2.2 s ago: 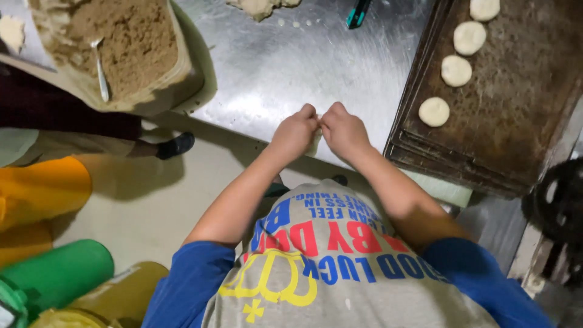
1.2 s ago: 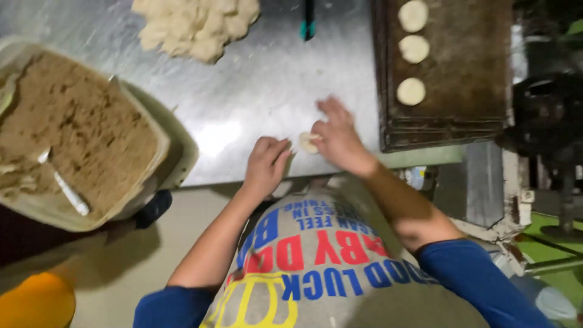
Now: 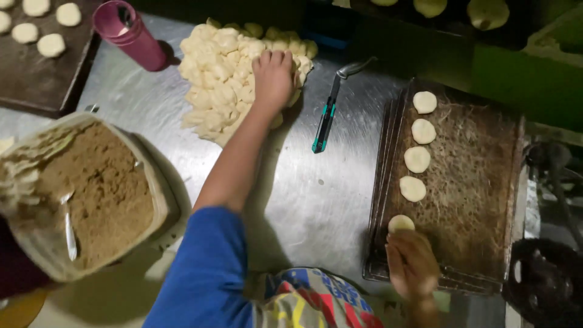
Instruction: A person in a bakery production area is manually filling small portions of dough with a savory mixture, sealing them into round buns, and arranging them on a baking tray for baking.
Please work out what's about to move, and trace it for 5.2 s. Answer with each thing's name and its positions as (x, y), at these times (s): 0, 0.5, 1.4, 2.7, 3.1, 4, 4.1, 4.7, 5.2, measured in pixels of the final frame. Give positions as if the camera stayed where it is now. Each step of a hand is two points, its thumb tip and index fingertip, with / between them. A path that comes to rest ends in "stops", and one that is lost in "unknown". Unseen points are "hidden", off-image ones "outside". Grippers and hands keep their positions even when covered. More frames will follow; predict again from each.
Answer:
small round dough bun: hidden (361, 226) hidden (89, 254) (117, 223) (316, 275) (324, 279) (272, 293) (289, 287)
left hand: (299, 72)/(290, 56) (362, 222)/(368, 221) outside outside/(23, 326) (91, 220)/(107, 198) (309, 284)/(309, 262) (315, 290)/(323, 266) (268, 285)/(266, 276) (278, 284)/(278, 285)
right hand: (391, 244)/(389, 240) (362, 229)/(363, 217) (234, 302)/(228, 295) (93, 249)/(103, 250) (124, 227)/(106, 217) (326, 278)/(315, 265) (326, 278)/(324, 269) (277, 294)/(274, 291) (294, 289)/(288, 269)

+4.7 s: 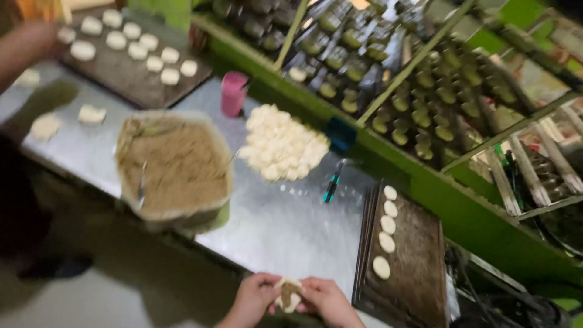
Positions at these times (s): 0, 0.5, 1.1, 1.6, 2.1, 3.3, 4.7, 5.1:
small round dough bun: (288, 294) (306, 280) (314, 272) (310, 266) hidden (300, 268) (302, 265) (298, 268)
left hand: (283, 289)/(280, 283) (301, 278)/(301, 279) (321, 277)/(322, 274) (313, 270)/(314, 263) (306, 297)/(302, 299) (293, 272)/(295, 253) (304, 286)/(306, 267) (301, 264)/(299, 258)
right hand: (298, 289)/(292, 290) (314, 286)/(308, 270) (323, 287)/(320, 258) (315, 274)/(312, 261) (313, 296)/(312, 296) (319, 276)/(323, 260) (305, 284)/(308, 267) (309, 267)/(312, 260)

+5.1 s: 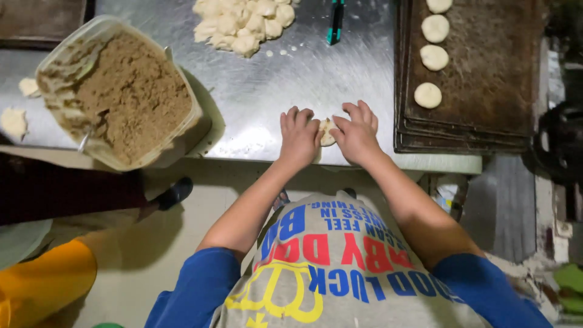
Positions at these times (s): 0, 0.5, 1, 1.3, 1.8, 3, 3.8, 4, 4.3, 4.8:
small round dough bun: (326, 132) (375, 131) (464, 99) stops
small round dough bun: hidden hidden hidden hidden hidden (295, 86) (297, 144) (250, 167) (177, 196) (115, 141)
left hand: (322, 132)/(318, 126) (381, 149)/(363, 94) (431, 144)/(425, 112) outside (421, 129)/(450, 103) (293, 79)/(291, 83) (257, 142)/(263, 131) (259, 180)/(225, 158) (196, 210)/(125, 187) (152, 215)/(133, 203)
right hand: (332, 131)/(335, 120) (389, 134)/(397, 115) (467, 119)/(489, 97) (446, 125)/(465, 86) (421, 109)/(433, 83) (316, 87)/(301, 72) (301, 128)/(297, 130) (261, 153)/(260, 151) (188, 182)/(190, 179) (118, 149)/(124, 147)

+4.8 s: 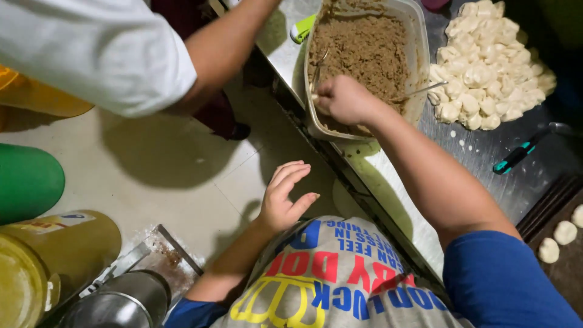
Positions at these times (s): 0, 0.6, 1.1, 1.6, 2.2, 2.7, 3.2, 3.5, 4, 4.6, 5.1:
small round dough bun: (318, 98) (399, 138) (455, 204) (446, 229) (432, 225) (432, 223) (439, 227) outside (554, 270) (562, 276) (562, 276)
left hand: (316, 194)/(309, 169) (384, 127)/(391, 110) (453, 210)/(458, 197) (440, 233)/(452, 219) (427, 231)/(424, 228) (432, 222)/(428, 219) (440, 222)/(447, 212) (451, 237)/(461, 229) (478, 221)/(490, 213) (545, 85)/(539, 85) (559, 239)/(550, 237)
right hand: (315, 107)/(316, 107) (413, 149)/(403, 129) (465, 199)/(467, 196) (451, 242)/(457, 219) (433, 227)/(432, 228) (435, 226)/(435, 228) (442, 228)/(448, 225) outside (539, 275)/(555, 267) (505, 276)/(534, 262) (527, 241)/(532, 229)

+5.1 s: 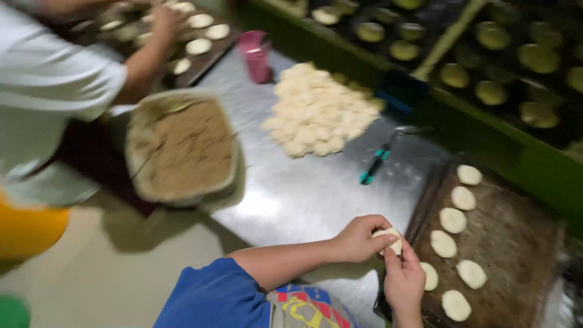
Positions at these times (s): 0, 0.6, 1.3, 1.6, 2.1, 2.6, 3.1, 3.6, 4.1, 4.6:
small round dough bun: (389, 241) (303, 271) (188, 259) (187, 196) (183, 183) (226, 200) (299, 252) (302, 258) (310, 247) (308, 240)
left hand: (393, 236)/(392, 237) (285, 245)/(298, 253) (173, 292)/(177, 231) (127, 269)/(116, 213) (108, 242)/(112, 208) (218, 201)/(221, 182) (288, 255)/(289, 245) (300, 272)/(303, 249) (307, 249)/(310, 242) (304, 241)/(305, 239)
right hand: (389, 247)/(396, 233) (313, 266)/(307, 248) (207, 262)/(211, 256) (195, 200)/(191, 198) (184, 182)/(186, 186) (232, 212)/(229, 191) (313, 248)/(308, 243) (310, 268)/(311, 250) (311, 246)/(318, 249) (308, 241)/(313, 243)

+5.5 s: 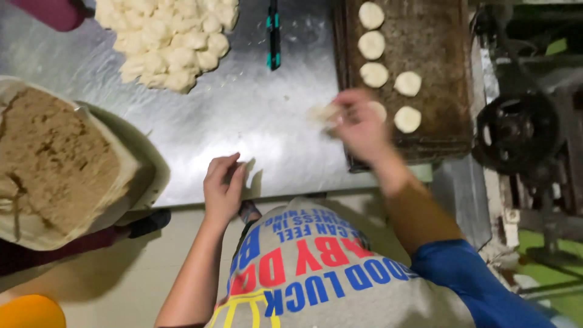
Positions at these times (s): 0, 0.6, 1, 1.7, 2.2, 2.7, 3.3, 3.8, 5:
small round dough bun: (326, 115) (397, 47) (402, 53) stops
small round dough bun: hidden hidden hidden (302, 106) (259, 182) (139, 197) (55, 226) (90, 187) (268, 166)
left hand: (243, 168)/(239, 155) (250, 152)/(246, 143) (188, 5)/(180, 9) (300, 102)/(301, 95) (229, 181)/(233, 174) (170, 265)/(85, 248) (84, 284)/(61, 269) (74, 201)/(70, 174) (258, 178)/(250, 162)
right hand: (336, 119)/(335, 102) (386, 62)/(396, 46) (382, 131)/(365, 102) (305, 112)/(305, 99) (260, 169)/(258, 168) (137, 191)/(137, 181) (52, 227)/(61, 215) (110, 191)/(83, 169) (291, 170)/(289, 152)

